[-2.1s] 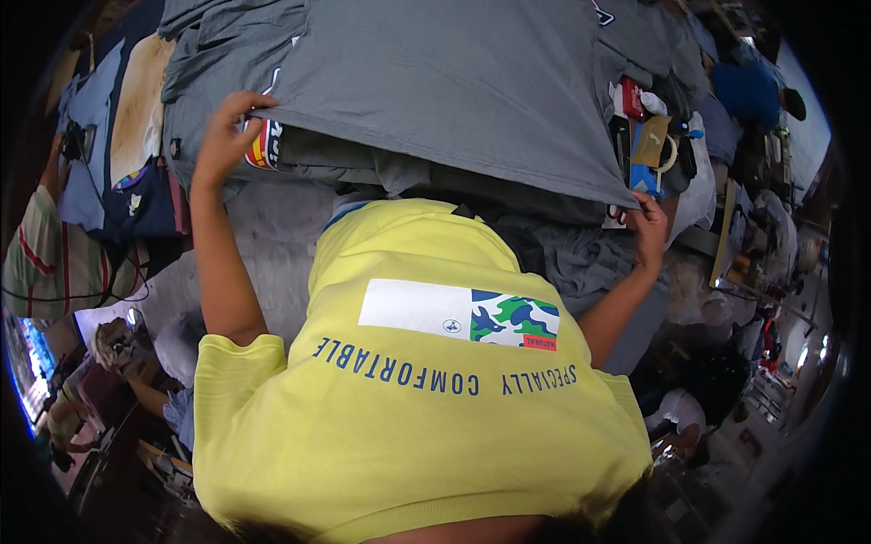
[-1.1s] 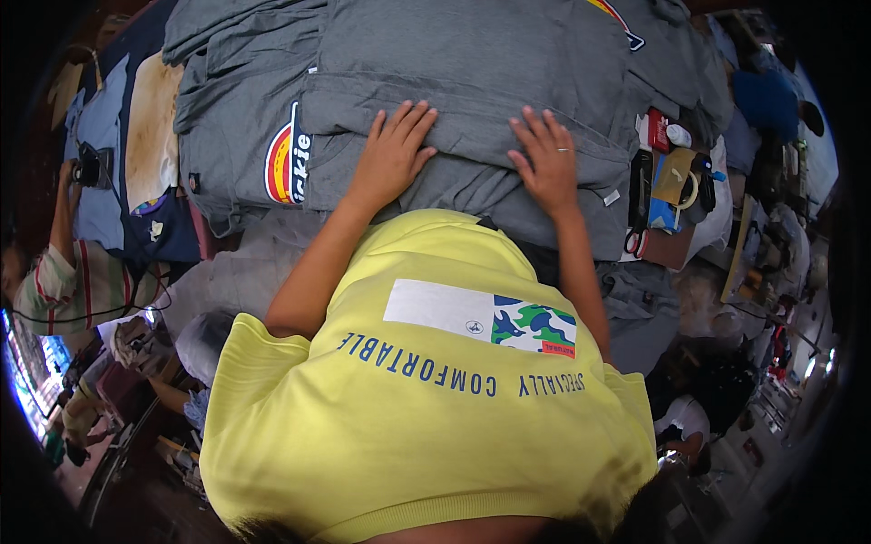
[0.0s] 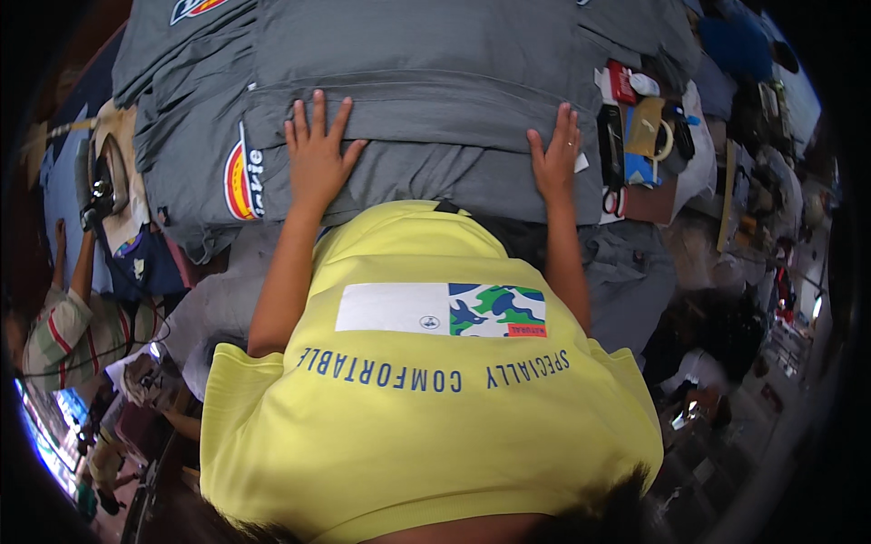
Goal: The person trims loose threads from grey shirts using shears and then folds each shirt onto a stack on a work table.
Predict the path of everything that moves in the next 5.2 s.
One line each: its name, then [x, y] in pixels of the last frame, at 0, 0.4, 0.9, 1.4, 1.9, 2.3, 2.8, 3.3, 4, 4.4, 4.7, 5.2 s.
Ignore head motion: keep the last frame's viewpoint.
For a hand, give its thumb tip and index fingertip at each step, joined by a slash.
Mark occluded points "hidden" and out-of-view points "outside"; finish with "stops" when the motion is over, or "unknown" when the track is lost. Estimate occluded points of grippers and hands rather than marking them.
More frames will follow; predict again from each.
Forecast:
grey Dickies T-shirt: [422, 57] [440, 54] [447, 52] [444, 65] [469, 61] [465, 68] [453, 135] [445, 231] [462, 306] [449, 131] [436, 108] [444, 102]
right hand: [530, 132]/[562, 106] [586, 139]/[604, 128] [572, 129]/[582, 114] [548, 196]/[544, 188] [530, 49]/[535, 17] [528, 65]/[527, 28] [559, 106]/[560, 72] [527, 209]/[498, 169] [763, 221]/[777, 196] [670, 30]/[675, 16] [553, 179]/[538, 168] [609, 204]/[619, 201]

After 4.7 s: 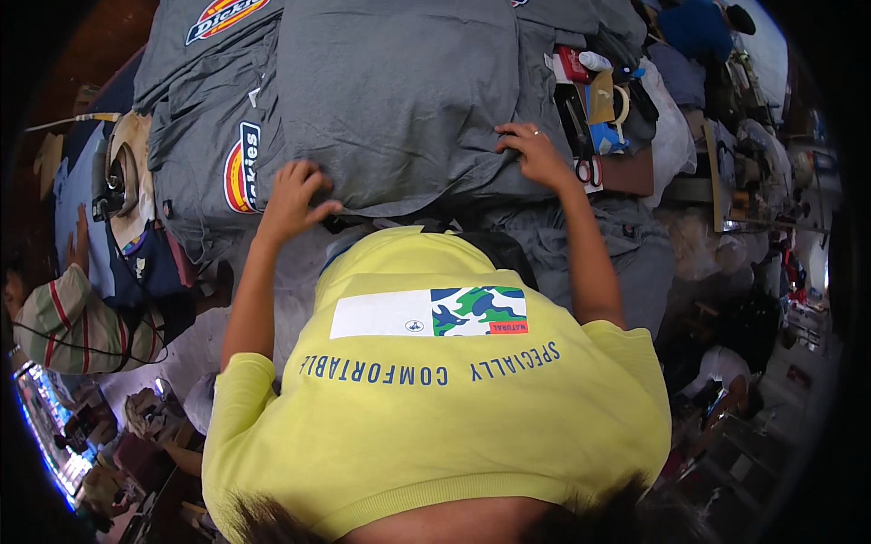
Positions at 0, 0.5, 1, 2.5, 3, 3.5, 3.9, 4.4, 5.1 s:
grey Dickies T-shirt: [401, 95] [400, 76] [412, 80] outside outside [385, 22] [395, 90] [398, 103] [405, 86]
left hand: [330, 201]/[321, 182] [251, 218]/[247, 207] [494, 200]/[503, 145] unknown
right hand: [521, 152]/[503, 144] [575, 161]/[582, 153] [511, 186]/[520, 167] unknown

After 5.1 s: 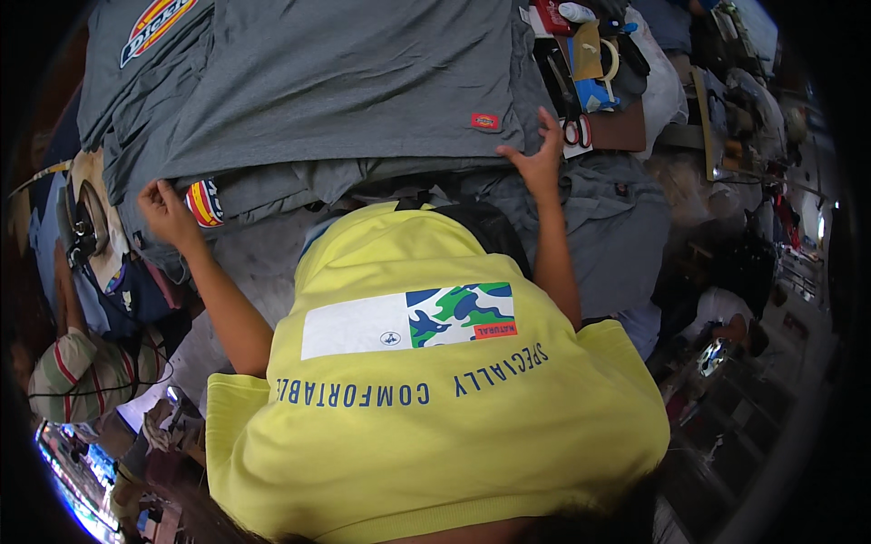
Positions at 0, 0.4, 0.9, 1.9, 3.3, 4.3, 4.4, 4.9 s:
grey Dickies T-shirt: [361, 61] [367, 48] [378, 102] [382, 169] [367, 164] [381, 138] stops
left hand: [162, 182]/[159, 181] [180, 169]/[175, 159] [192, 294]/[201, 286] [250, 156]/[240, 142] [142, 136]/[163, 113] [255, 225]/[250, 208] [263, 230]/[255, 211] [281, 228]/[281, 236]
right hand: [497, 149]/[543, 109] [516, 144]/[519, 118] [623, 202]/[613, 189] [543, 93]/[537, 94] [598, 62]/[580, 47] [505, 191]/[504, 177] [504, 191]/[506, 174] [497, 194]/[504, 193]

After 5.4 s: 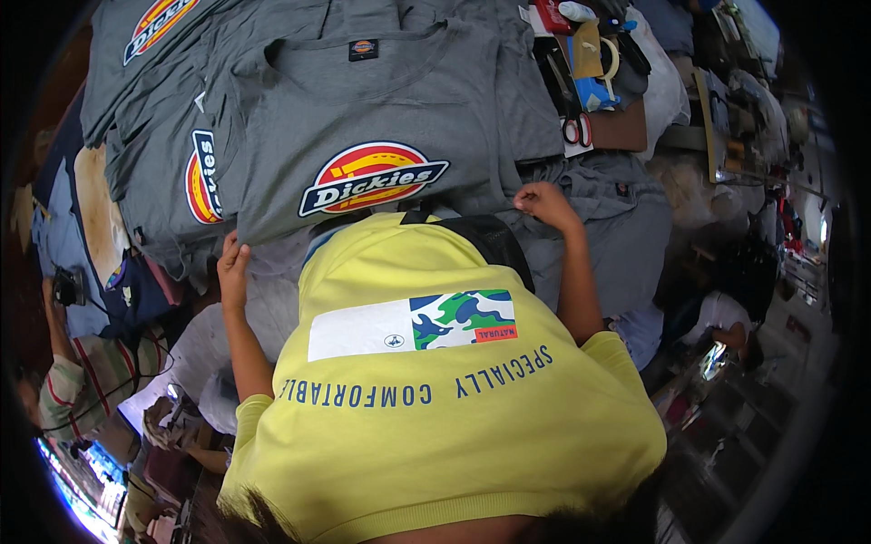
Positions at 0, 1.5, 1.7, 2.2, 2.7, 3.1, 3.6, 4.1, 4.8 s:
grey Dickies T-shirt: [374, 150] [387, 147] [386, 140] [368, 186] [366, 128] [366, 128] [364, 122] [363, 122] [355, 107]
left hand: [247, 245]/[250, 237] [251, 115]/[247, 107] [257, 115]/[271, 112] [133, 247]/[142, 213] [213, 47]/[240, 41] [217, 61]/[235, 70] [249, 28]/[234, 30] [251, 27]/[237, 31] [198, 2]/[202, 10]
right hand: [516, 205]/[516, 201] [509, 66]/[507, 67] [506, 60]/[488, 65] [636, 142]/[592, 111] outside/[447, 11] [492, 3]/[469, 28] [441, 1]/outside outside outside

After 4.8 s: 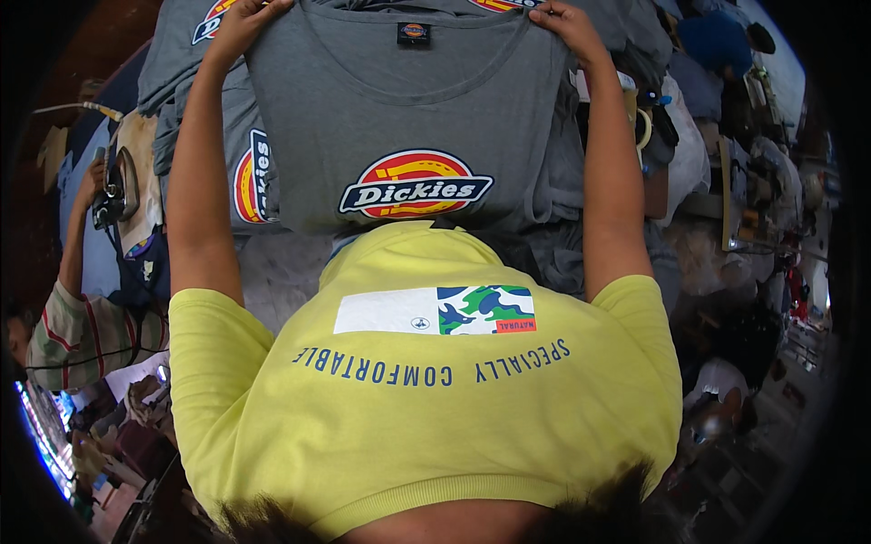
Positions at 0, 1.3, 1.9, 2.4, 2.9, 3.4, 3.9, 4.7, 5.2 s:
grey Dickies T-shirt: [415, 143] [410, 147] [412, 151] [414, 152] [410, 155] [414, 159] [416, 161] [418, 160] [423, 165]
left hand: [284, 4]/[285, 12] [469, 187]/[481, 146] unknown
right hand: [531, 17]/[530, 18] [484, 50]/[495, 44] [470, 25]/[483, 22] [522, 86]/[531, 81] [533, 230]/[544, 223] [568, 226]/[576, 232] [566, 220]/[575, 221] [567, 214]/[570, 214] [575, 219]/[582, 222]

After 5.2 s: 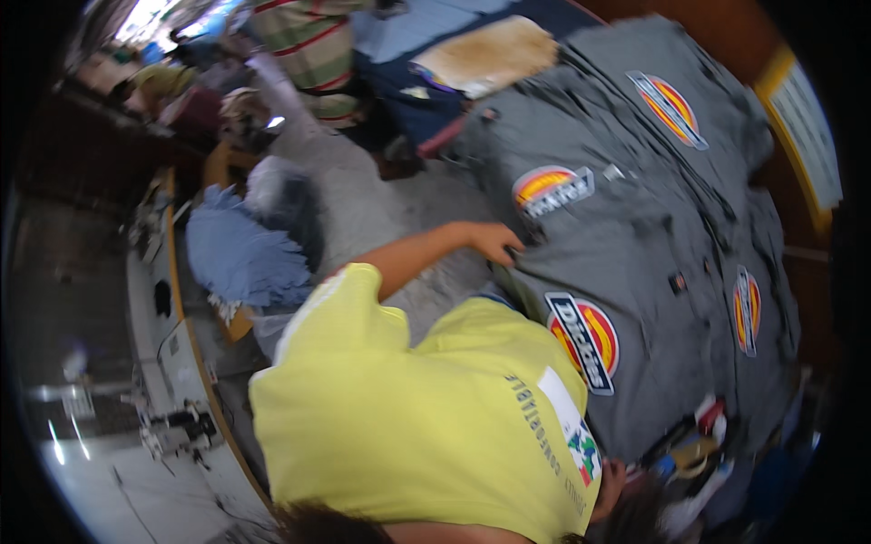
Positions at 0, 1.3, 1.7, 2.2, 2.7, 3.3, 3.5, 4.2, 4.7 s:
grey Dickies T-shirt: [612, 326] [615, 318] [619, 316] [631, 313] [628, 313] [622, 315] [616, 314] [619, 323] [609, 324]
left hand: [509, 264]/[515, 254] [670, 193]/[667, 177] [668, 214]/[675, 207] [620, 385]/[649, 376] [621, 382]/[648, 376] [672, 179]/[663, 170] [673, 180]/[660, 168] [569, 215]/[553, 200] [519, 241]/[517, 221]
right hand: [608, 458]/[607, 464] [713, 331]/[715, 333] [713, 326]/[712, 330] [729, 316]/[731, 320] [720, 307]/[722, 314] [719, 317]/[721, 323] [714, 313]/[718, 321] [620, 436]/[622, 443] [599, 439]/[607, 443]

